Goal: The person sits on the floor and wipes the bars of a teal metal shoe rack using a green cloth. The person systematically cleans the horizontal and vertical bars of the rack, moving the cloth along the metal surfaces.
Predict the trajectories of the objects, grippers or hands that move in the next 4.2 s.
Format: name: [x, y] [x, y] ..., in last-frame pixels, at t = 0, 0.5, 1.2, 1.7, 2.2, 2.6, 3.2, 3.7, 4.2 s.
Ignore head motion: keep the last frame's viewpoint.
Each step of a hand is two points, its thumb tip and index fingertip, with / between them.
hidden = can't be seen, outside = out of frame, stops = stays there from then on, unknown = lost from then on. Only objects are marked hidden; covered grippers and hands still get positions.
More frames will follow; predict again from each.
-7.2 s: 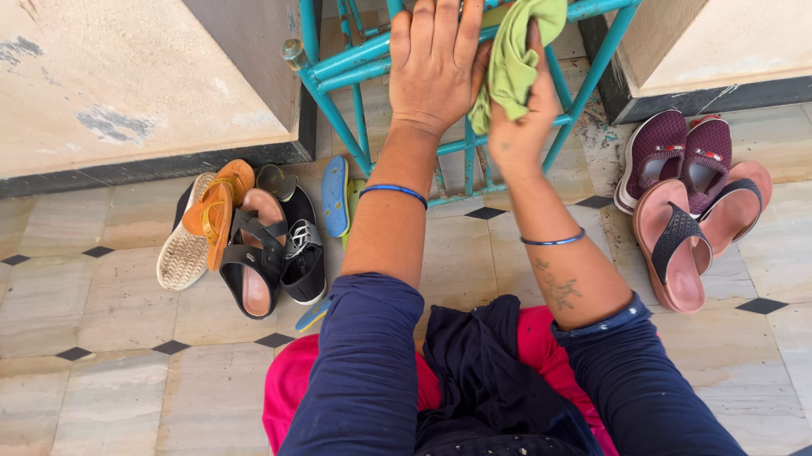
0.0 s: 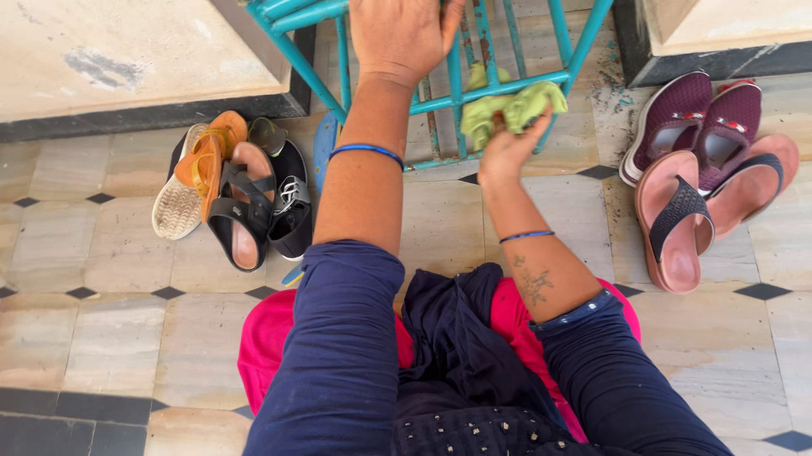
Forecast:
green cloth: [507, 108] [507, 97] [418, 120] [433, 48] [232, 21] [335, 126] [382, 132] [362, 87] [368, 101]
right hand: [508, 120]/[543, 101] [504, 110]/[521, 81] [422, 148]/[424, 96] [409, 87]/[459, 46] [224, 76]/[214, 65] [331, 166]/[315, 156] [392, 156]/[379, 128] [350, 146]/[334, 122] [372, 154]/[339, 129]

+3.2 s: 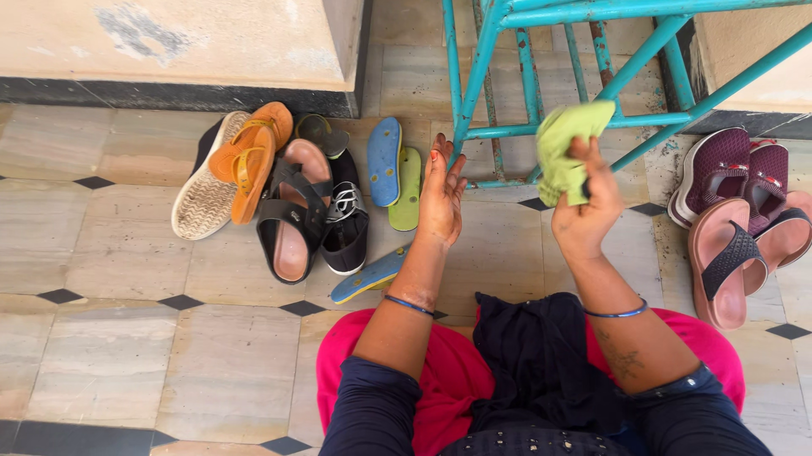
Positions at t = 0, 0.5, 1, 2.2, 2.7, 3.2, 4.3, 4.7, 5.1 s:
green cloth: [567, 149] [518, 102] [533, 117] [519, 159] [555, 96] [549, 170] [541, 138] [395, 172] [386, 170]
left hand: [431, 154]/[439, 138] [434, 158]/[441, 139] [458, 167]/[440, 137] [510, 167]/[496, 147] [561, 131]/[570, 92] [527, 161]/[514, 144] [532, 180]/[538, 171] [384, 183]/[378, 174] [384, 175]/[374, 164]
right hand: [568, 174]/[570, 145] [488, 157]/[475, 132] [517, 168]/[496, 140] [607, 132]/[627, 94] [581, 164]/[626, 99] [580, 167]/[620, 96] [575, 169]/[616, 99] [548, 177]/[538, 130] [569, 155]/[515, 141]

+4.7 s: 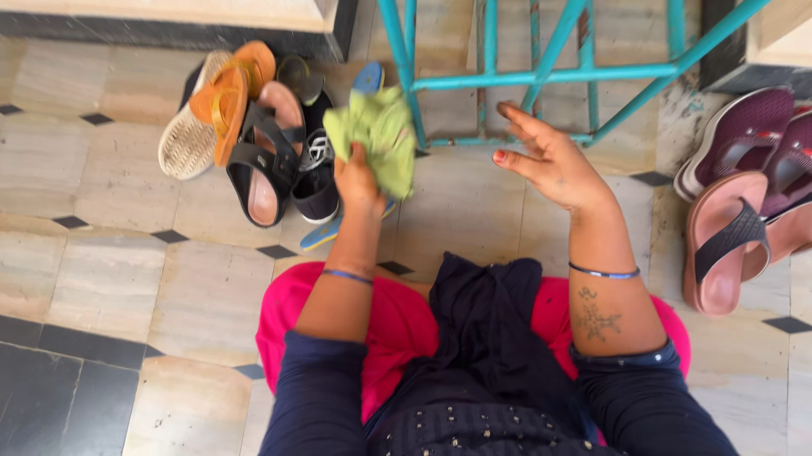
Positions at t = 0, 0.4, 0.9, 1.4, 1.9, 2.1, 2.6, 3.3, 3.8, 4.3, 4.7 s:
green cloth: [374, 137] [363, 135] [450, 175] [506, 94] [429, 129] [446, 159] [497, 147] [489, 159] [519, 174] [499, 164] [492, 163]
left hand: [361, 147]/[358, 137] [360, 139]/[351, 127] [439, 160]/[446, 148] [363, 109]/[375, 104] [351, 112]/[369, 108] [359, 113]/[380, 109] [393, 112]/[404, 104] [404, 119]/[414, 105] [393, 122]/[402, 120] [400, 131]/[399, 132] [401, 132]/[399, 132]
right hand: [500, 157]/[505, 105] [520, 135]/[482, 115] [455, 171]/[458, 142] [489, 119]/[523, 102] [414, 162]/[397, 134] [428, 183]/[417, 171] [489, 161]/[506, 147] [480, 178]/[472, 161] [523, 189]/[531, 166] [495, 173]/[504, 156] [492, 168]/[496, 155]

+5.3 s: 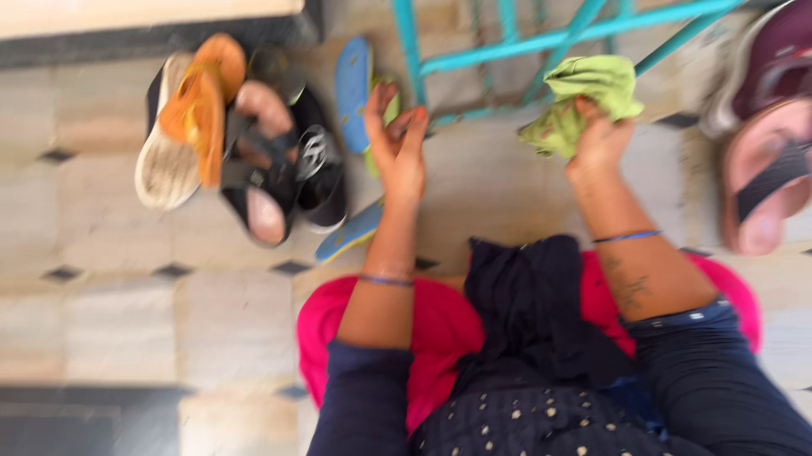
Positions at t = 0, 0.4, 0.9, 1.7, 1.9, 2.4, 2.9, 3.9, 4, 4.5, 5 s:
green cloth: [584, 101] [525, 149] [546, 119] [516, 91] [530, 137] [500, 148] [534, 115] [530, 124] [533, 129] [557, 146] [554, 127]
left hand: [422, 120]/[382, 91] [457, 161]/[415, 123] [460, 159]/[410, 114] [473, 177]/[456, 126] [470, 178]/[456, 130] [463, 169]/[454, 141] [461, 168]/[450, 149] [467, 169]/[458, 144] [470, 167]/[461, 141] [481, 161]/[475, 130] [476, 170]/[471, 138]
right hand: [580, 101]/[593, 85] [520, 162]/[520, 155] [543, 130]/[543, 112] [513, 116]/[513, 78] [514, 159]/[523, 126] [510, 139]/[501, 131] [543, 113]/[538, 97] [524, 138]/[532, 124] [523, 143]/[533, 132] [550, 150]/[568, 137] [541, 155]/[546, 123]

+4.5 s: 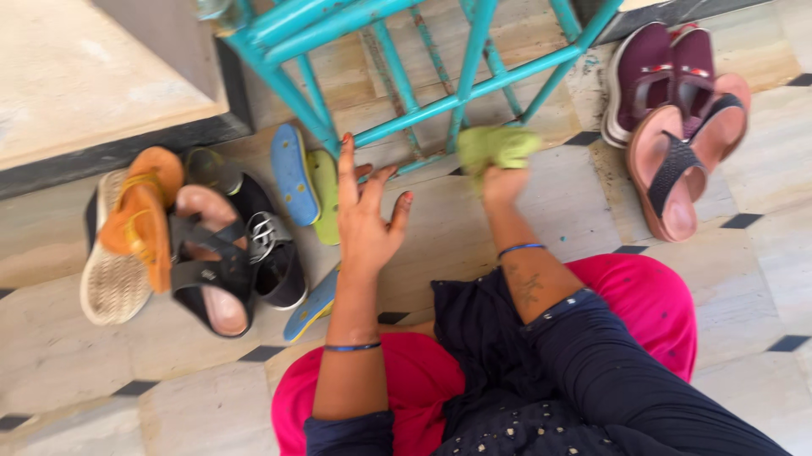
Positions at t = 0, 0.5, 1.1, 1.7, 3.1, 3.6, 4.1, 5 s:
green cloth: [497, 151] [489, 132] [608, 98] [644, 53] [669, 18] [614, 224] [527, 277] [413, 233]
teal metal shoe rack: [419, 66] [419, 66] [419, 66] [419, 66] [419, 66] [472, 105] [425, 45] [404, 28]
blue flip-flop: [294, 174] [294, 174] [294, 174] [294, 174] [188, 211] outside stops
green flip-flop: [326, 199] [326, 199] [326, 199] [326, 199] [229, 237] outside stops
left hand: [409, 195]/[393, 167] [408, 204]/[393, 174] [403, 212]/[390, 186] [388, 205]/[372, 183] [287, 212]/[248, 194] [567, 298]/[479, 268] [632, 213]/[659, 175] [296, 197]/[74, 62]
right hand: [491, 156]/[506, 139] [484, 163]/[480, 130] [569, 124]/[591, 104] [642, 61]/[678, 19] [650, 20]/outside [591, 227]/[651, 177] [508, 284]/[527, 231] [408, 235]/[407, 199]

